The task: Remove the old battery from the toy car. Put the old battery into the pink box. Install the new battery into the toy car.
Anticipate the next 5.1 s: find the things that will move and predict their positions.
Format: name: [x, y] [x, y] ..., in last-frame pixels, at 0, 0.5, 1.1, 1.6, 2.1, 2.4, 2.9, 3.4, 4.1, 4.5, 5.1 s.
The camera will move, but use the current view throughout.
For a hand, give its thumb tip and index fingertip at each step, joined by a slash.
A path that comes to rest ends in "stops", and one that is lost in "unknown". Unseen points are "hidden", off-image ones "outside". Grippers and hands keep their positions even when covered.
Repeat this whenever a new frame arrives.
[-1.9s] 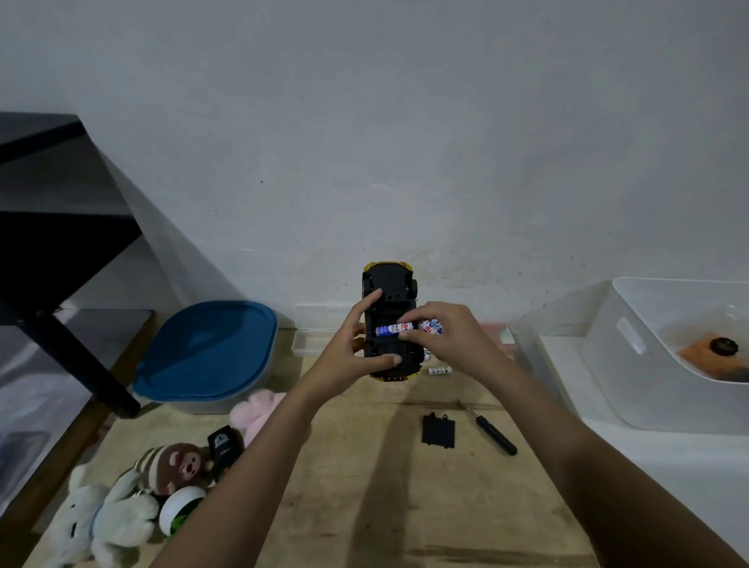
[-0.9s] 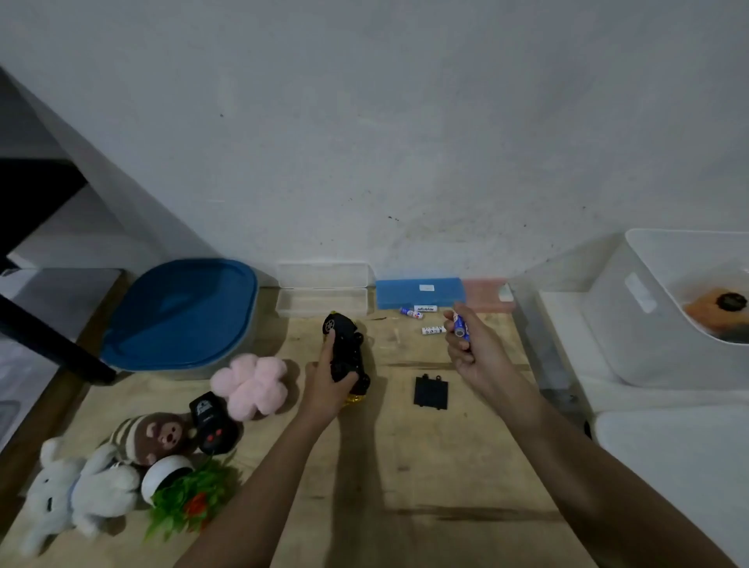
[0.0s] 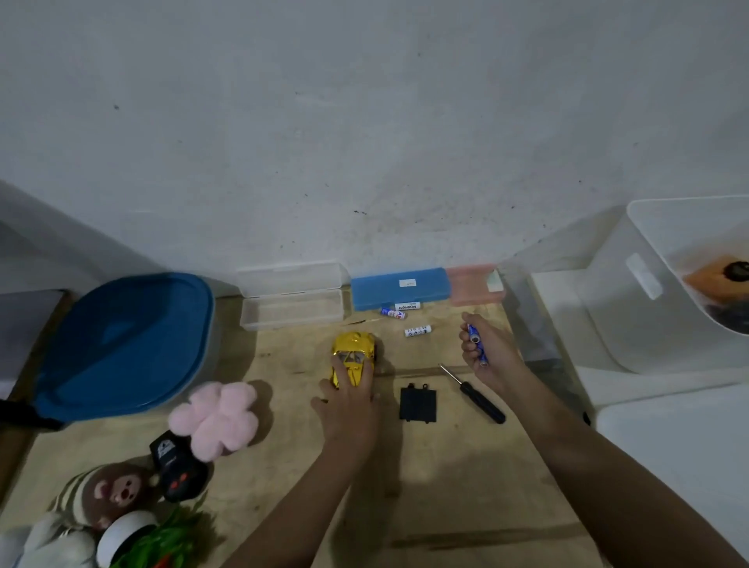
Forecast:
yellow toy car: [352, 361] [372, 335] [372, 335] [372, 335] [372, 335] [372, 335] [372, 335] [372, 335] [372, 335] [357, 354] [318, 359]
bunch of blue batteries: [475, 341] [495, 330] [499, 319] [502, 312] [500, 305] [503, 301] [478, 280] stops
blue and white battery: [393, 313] [393, 313] [393, 313] [393, 313] [393, 313] [393, 313] [393, 313] [393, 313] [393, 313] [392, 313] [361, 306]
left hand: [380, 391]/[365, 353] [423, 325]/[411, 289] [471, 294]/[461, 263] [470, 294]/[465, 259] [470, 280]/[473, 266] [473, 257]/[478, 253] [472, 257]/[479, 252] [466, 292]/[472, 278] [427, 303]/[421, 278] [377, 381]/[333, 342] [322, 335]/[306, 325]
right hand: [461, 316]/[464, 328] [479, 305]/[480, 306] [479, 297]/[487, 304] [479, 291]/[485, 296] [485, 282]/[481, 284] [499, 276]/[497, 276] [488, 269]/[480, 264] [494, 287]/[495, 275] [476, 284]/[479, 262] [404, 316]/[391, 305] [367, 311]/[364, 308]

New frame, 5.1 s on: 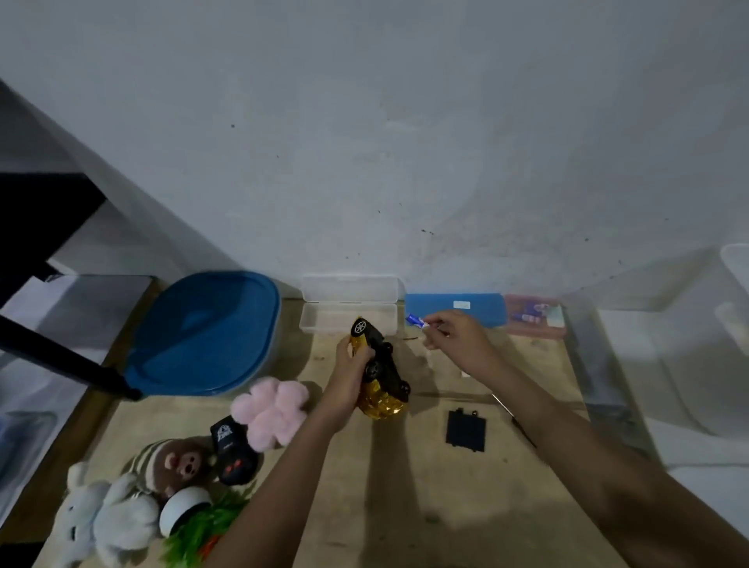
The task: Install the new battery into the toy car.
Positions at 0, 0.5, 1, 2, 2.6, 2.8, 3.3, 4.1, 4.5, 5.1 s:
yellow toy car: [379, 369] [436, 299] [439, 285] [434, 260] [429, 265] [417, 272] [393, 298] [410, 283] [420, 278] [413, 291]
blue and white battery: [419, 322] [449, 281] [438, 267] [431, 249] [427, 259] [414, 265] [391, 292] [406, 274] [408, 276] [412, 278]
white battery: [470, 344] [470, 344] [470, 344] [470, 344] [470, 344] [470, 344] [456, 328] [426, 271] [409, 276] [410, 289]
left hand: [380, 345]/[364, 334] [438, 308]/[414, 250] [440, 304]/[414, 233] [433, 293]/[406, 209] [433, 293]/[397, 219] [419, 296]/[385, 230] [395, 323]/[363, 265] [414, 307]/[380, 238] [426, 309]/[393, 226] [418, 323]/[391, 239]
right hand: [425, 328]/[422, 324] [458, 284]/[452, 273] [448, 267]/[451, 259] [449, 250]/[454, 237] [448, 267]/[442, 255] [438, 274]/[429, 258] [470, 338]/[456, 324] [422, 277]/[426, 266] [406, 280]/[407, 260] [414, 304]/[410, 300]

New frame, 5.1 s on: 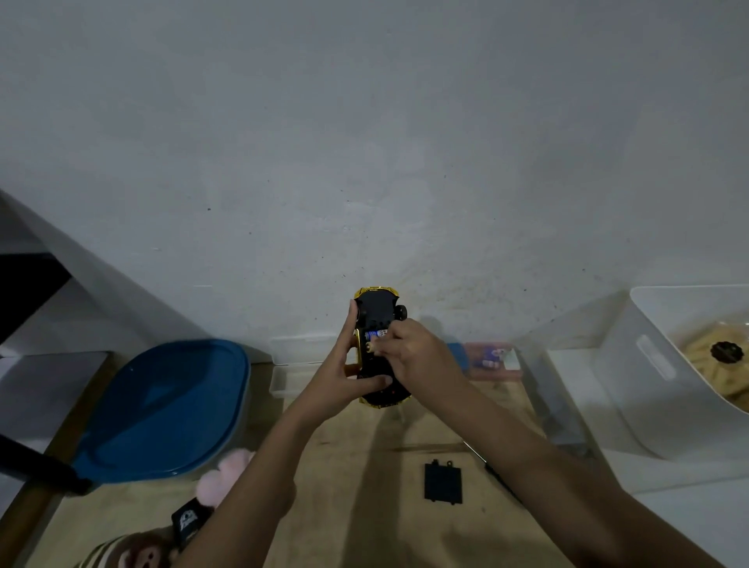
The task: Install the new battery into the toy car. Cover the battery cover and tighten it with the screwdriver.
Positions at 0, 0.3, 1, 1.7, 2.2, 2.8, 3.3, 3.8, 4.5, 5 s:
yellow toy car: [380, 347] [379, 355] [366, 360] [372, 335] [372, 335] [366, 350] [379, 360] [364, 420] [347, 434] [342, 413]
blue and white battery: [378, 335] [376, 344] [365, 351] [370, 325] [369, 322] [365, 335] [378, 345] [363, 407] [345, 421] [339, 399]
white battery: [377, 345] [375, 354] [367, 356] [373, 333] [372, 338] [368, 360] [382, 367] [368, 420] [350, 436] [343, 422]
white battery: hidden hidden [424, 385] [403, 332] [384, 342] [372, 362] [379, 373] [369, 430] [352, 446] [346, 428]
black battery cover: [444, 483] [444, 483] [444, 483] [444, 483] [444, 483] [444, 483] [444, 483] [443, 480] [443, 481] [404, 402]
left hand: [387, 377]/[357, 301] [387, 385]/[357, 311] [371, 387]/[341, 324] [383, 362]/[340, 296] [388, 368]/[331, 287] [380, 377]/[321, 294] [364, 353]/[345, 305] [354, 416]/[337, 374] [336, 432]/[315, 389] [331, 405]/[305, 363]
right hand: [382, 359]/[378, 355] [379, 357]/[374, 354] [458, 432]/[442, 403] [403, 334]/[397, 328] [387, 339]/[403, 325] [390, 354]/[392, 350] [394, 370]/[400, 339] [450, 488]/[461, 464] [459, 483]/[462, 473] [418, 398]/[425, 390]

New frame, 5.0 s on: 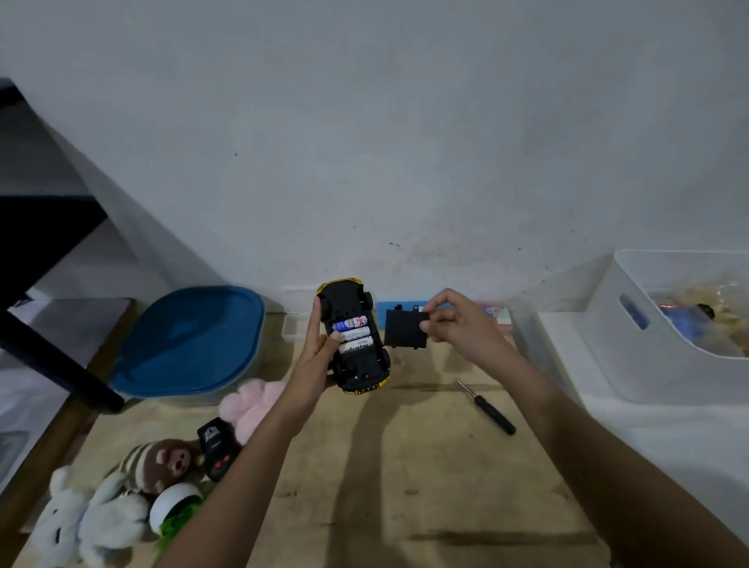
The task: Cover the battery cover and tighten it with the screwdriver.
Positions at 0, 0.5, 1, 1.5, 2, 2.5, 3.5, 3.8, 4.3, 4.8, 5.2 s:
yellow toy car: [352, 335] [360, 334] [376, 325] [381, 316] [383, 315] [378, 319] [371, 317] [368, 314] [371, 316] [379, 332] [383, 336]
black battery cover: [406, 328] [363, 327] [377, 319] [381, 311] [383, 310] [378, 315] [372, 318] [368, 314] [371, 314] [377, 328] [382, 332]
left hand: [343, 328]/[321, 291] [344, 324]/[328, 283] [358, 315]/[347, 275] [362, 305]/[349, 265] [364, 304]/[354, 265] [362, 308]/[349, 269] [358, 306]/[343, 267] [361, 313]/[334, 262] [365, 314]/[335, 263] [372, 327]/[343, 284] [382, 326]/[347, 287]
right hand: [419, 324]/[425, 316] [379, 320]/[385, 312] [392, 313]/[399, 306] [398, 297]/[403, 295] [402, 298]/[406, 297] [397, 301]/[395, 301] [389, 303]/[388, 297] [382, 299]/[384, 286] [387, 301]/[387, 287] [389, 316]/[404, 300] [395, 322]/[394, 307]

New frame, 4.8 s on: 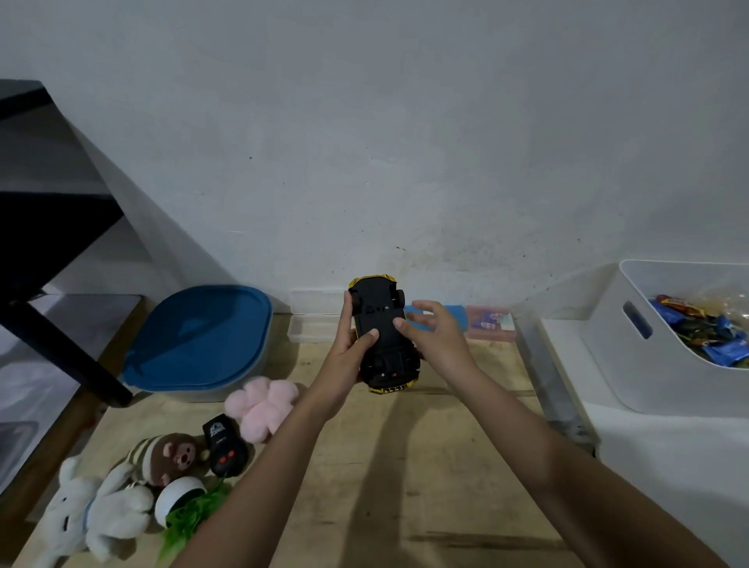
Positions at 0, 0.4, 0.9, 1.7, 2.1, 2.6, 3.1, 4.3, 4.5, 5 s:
yellow toy car: [384, 334] [388, 338] [390, 336] [393, 346] [390, 347] [385, 350] [391, 370] [412, 381] [412, 375] [406, 367]
black battery cover: [383, 329] [387, 333] [389, 331] [393, 339] [388, 341] [384, 344] [391, 364] [411, 374] [411, 367] [406, 360]
left hand: [378, 328]/[350, 286] [388, 327]/[354, 289] [390, 328]/[357, 289] [390, 337]/[360, 298] [387, 338]/[360, 298] [383, 340]/[354, 301] [391, 362]/[364, 321] [414, 373]/[391, 327] [415, 369]/[393, 321] [405, 359]/[379, 314]
right hand: [394, 317]/[410, 302] [400, 323]/[400, 310] [399, 331]/[398, 317] [400, 341]/[402, 330] [400, 328]/[404, 331] [394, 352]/[395, 334] [405, 364]/[406, 356] [415, 360]/[424, 358] [415, 353]/[423, 352] [426, 327]/[426, 337]

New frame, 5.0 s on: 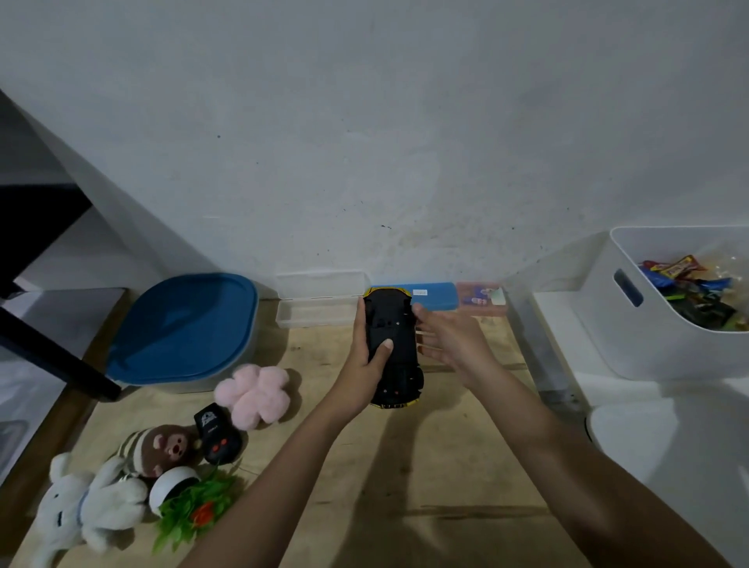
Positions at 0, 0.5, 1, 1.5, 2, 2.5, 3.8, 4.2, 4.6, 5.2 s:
yellow toy car: [392, 348] [350, 379] [328, 313] [321, 289] [317, 279] [323, 280] [315, 283] [307, 268] [300, 271] [291, 269]
black battery cover: [392, 341] [350, 372] [328, 308] [321, 284] [317, 274] [324, 276] [318, 281] [311, 266] [302, 268] [294, 265]
black-handled screwdriver: hidden [472, 383] [378, 305] [378, 277] [383, 253] [377, 259] [364, 257] [358, 247] [339, 249] [328, 241]
left hand: [391, 340]/[363, 296] [349, 367]/[318, 334] [331, 306]/[298, 265] [326, 282]/[293, 236] [324, 271]/[289, 224] [326, 273]/[293, 227] [322, 276]/[298, 228] [314, 260]/[285, 214] [305, 261]/[275, 213] [297, 258]/[268, 211]
right hand: [412, 306]/[412, 317] [477, 399]/[482, 397] [380, 307]/[377, 300] [381, 281]/[379, 279] [387, 250]/[388, 243] [381, 253]/[382, 249] [363, 245]/[375, 242] [354, 238]/[367, 238] [333, 226]/[349, 229] [322, 237]/[332, 226]

